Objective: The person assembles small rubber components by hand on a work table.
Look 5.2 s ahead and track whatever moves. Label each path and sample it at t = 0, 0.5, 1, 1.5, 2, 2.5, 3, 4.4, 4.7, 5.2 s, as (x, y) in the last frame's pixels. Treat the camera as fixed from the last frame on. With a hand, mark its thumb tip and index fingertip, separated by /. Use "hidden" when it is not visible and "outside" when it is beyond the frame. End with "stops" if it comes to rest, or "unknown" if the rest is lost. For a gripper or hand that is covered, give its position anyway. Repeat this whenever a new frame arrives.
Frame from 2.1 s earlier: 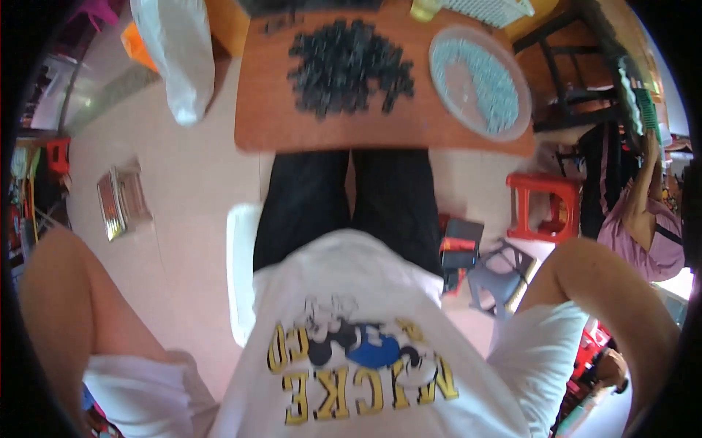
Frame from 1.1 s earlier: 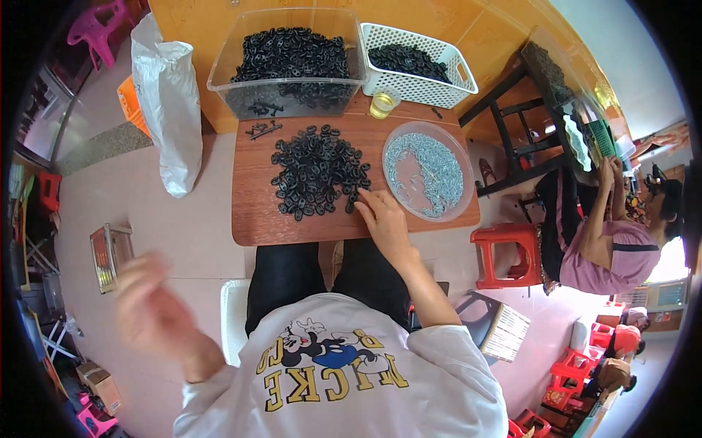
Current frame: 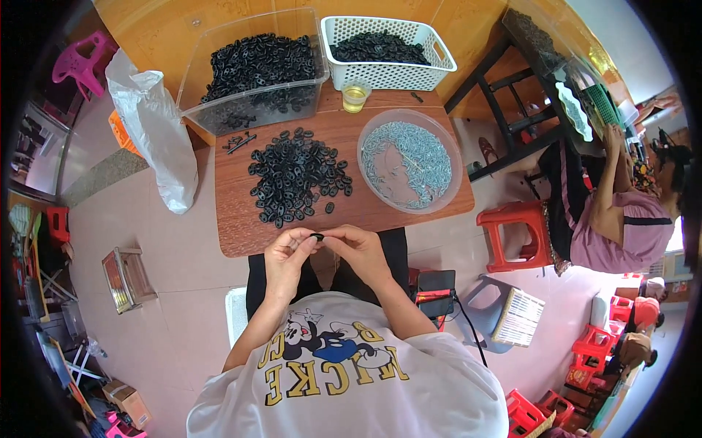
black oval rubber piece: hidden hidden (314, 192) (311, 230) (367, 222) (422, 229) (421, 226) (340, 238) (338, 241) (338, 249)
left hand: (313, 239)/(315, 233) (267, 226)/(264, 218) (264, 225)/(259, 214) (307, 237)/(304, 227) (362, 221)/(366, 217) (380, 143)/(378, 141) (387, 142)/(385, 136) (332, 241)/(333, 231) (328, 243)/(328, 232) (329, 249)/(328, 232)
right hand: (328, 241)/(324, 235) (324, 207)/(324, 198) (318, 201)/(320, 190) (318, 232)/(316, 227) (367, 229)/(367, 225) (424, 233)/(424, 229) (424, 230)/(426, 226) (344, 245)/(344, 235) (343, 247)/(345, 238) (341, 255)/(339, 246)

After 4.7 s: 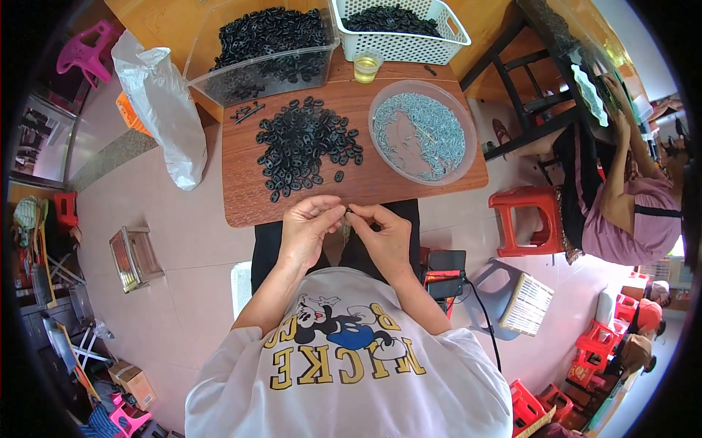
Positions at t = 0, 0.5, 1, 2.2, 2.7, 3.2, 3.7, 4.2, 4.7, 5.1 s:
black oval rubber piece: (339, 175) (339, 175) (339, 175) (348, 199) (355, 204) (355, 208) (352, 215) (347, 213) hidden hidden
black oval rubber piece: (348, 209) (347, 219) (364, 211) (360, 205) (357, 206) (356, 210) (352, 217) (348, 214) hidden hidden
left hand: (337, 211)/(338, 200) (338, 218)/(338, 202) (337, 199)/(333, 186) (339, 202)/(344, 191) (348, 208)/(353, 197) (347, 212)/(351, 200) (345, 227)/(349, 209) (342, 226)/(343, 206) (284, 214)/(290, 201) (297, 222)/(305, 212)
right hand: (353, 216)/(355, 206) (350, 224)/(349, 215) (370, 219)/(368, 212) (365, 210)/(365, 202) (362, 213)/(363, 194) (359, 220)/(359, 198) (356, 224)/(356, 206) (353, 216)/(351, 202) (365, 77)/(375, 67) (343, 119)/(344, 110)

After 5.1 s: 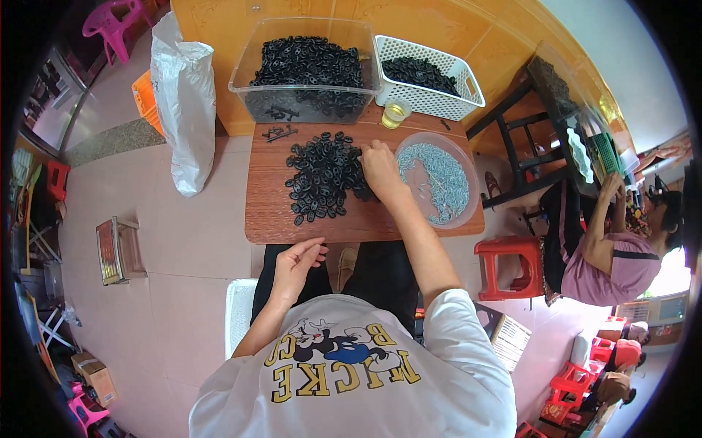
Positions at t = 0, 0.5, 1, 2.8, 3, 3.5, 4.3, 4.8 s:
black oval rubber piece: hidden (354, 172) (340, 218) (392, 261) (395, 262) (395, 262) (412, 246) (396, 234)
left hand: (316, 247)/(322, 239) (316, 250)/(322, 244) (335, 228)/(336, 217) (415, 205)/(420, 205) (414, 205)/(417, 205) (417, 210)/(419, 208) (423, 206)/(423, 205) (387, 230)/(387, 223)
right hand: (365, 158)/(367, 150) (357, 177)/(361, 169) (350, 219)/(345, 216) (397, 264)/(391, 258) (400, 264)/(395, 258) (400, 263)/(395, 258) (416, 249)/(413, 243) (401, 239)/(401, 230)

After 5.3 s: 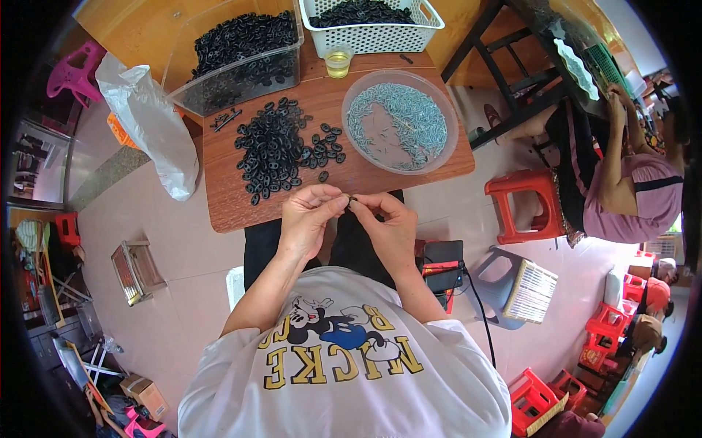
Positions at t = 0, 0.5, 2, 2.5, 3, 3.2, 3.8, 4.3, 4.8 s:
black oval rubber piece: (350, 200) (343, 202) (340, 197) (333, 202) (332, 203) (332, 203) (332, 212) hidden hidden
black oval rubber piece: (322, 176) (322, 176) (322, 184) (325, 192) (330, 200) (330, 202) (331, 211) hidden hidden
left hand: (339, 200)/(337, 191) (332, 203)/(332, 194) (311, 186)/(316, 178) (315, 196)/(319, 188) (323, 207)/(324, 195) (325, 213)/(325, 199) (326, 221)/(324, 208) (287, 203)/(280, 179) (290, 213)/(298, 202)
right hand: (357, 206)/(356, 198) (351, 207)/(351, 200) (347, 198)/(346, 193) (337, 206)/(338, 200) (338, 207)/(339, 200) (340, 208)/(340, 188) (337, 218)/(334, 202) (353, 79)/(357, 66) (316, 112)/(321, 106)

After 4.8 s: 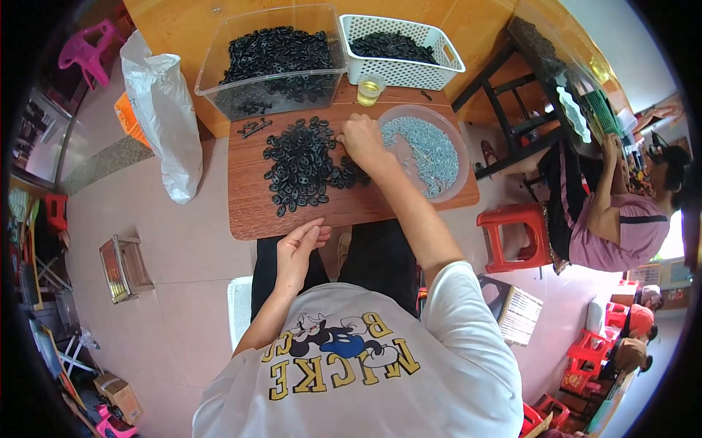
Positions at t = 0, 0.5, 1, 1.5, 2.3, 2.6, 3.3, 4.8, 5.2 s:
black oval rubber piece: (339, 138) (351, 156) (380, 250) (376, 245) (368, 221) (361, 223) (361, 227) (358, 231) (361, 224)
black oval rubber piece: hidden hidden hidden hidden hidden hidden hidden (322, 191) (336, 201)
left hand: (316, 228)/(322, 218) (320, 214)/(325, 208) (404, 185)/(405, 181) (407, 184)/(407, 180) (347, 216)/(349, 210) (346, 222)/(346, 216) (348, 228)/(348, 221) (320, 210)/(325, 198) (331, 204)/(333, 194)
right hand: (342, 135)/(347, 130) (357, 161)/(359, 155) (383, 249)/(382, 244) (377, 251)/(376, 244) (370, 229)/(368, 213) (363, 232)/(362, 216) (362, 236)/(362, 223) (360, 236)/(358, 231) (365, 230)/(363, 221)

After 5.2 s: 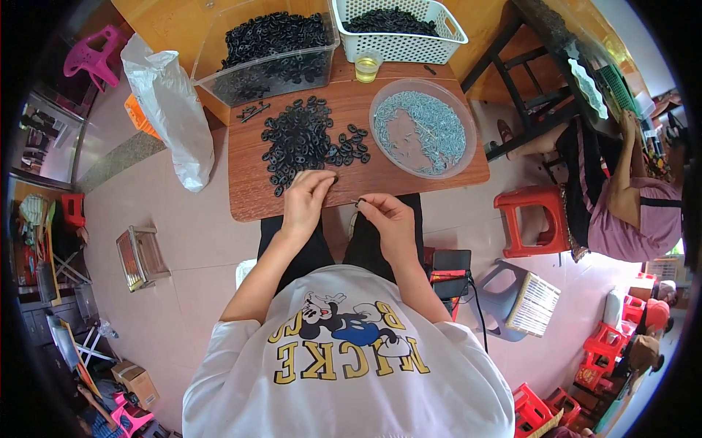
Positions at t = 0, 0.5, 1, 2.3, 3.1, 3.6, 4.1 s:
black oval rubber piece: (360, 201) (353, 197) (351, 200) (346, 218) (343, 214) hidden hidden
black oval rubber piece: (333, 178) (343, 192) (349, 198) (344, 217) (341, 213) hidden hidden
left hand: (329, 182)/(330, 172) (333, 196)/(337, 185) (341, 205)/(345, 192) (340, 226)/(339, 213) (332, 214)/(334, 210) (310, 213)/(318, 208) (298, 225)/(305, 221)
right hand: (363, 207)/(362, 198) (358, 202)/(358, 194) (357, 206)/(357, 195) (349, 223)/(346, 207) (344, 222)/(343, 206) (409, 34)/(421, 18) (317, 174)/(314, 167)

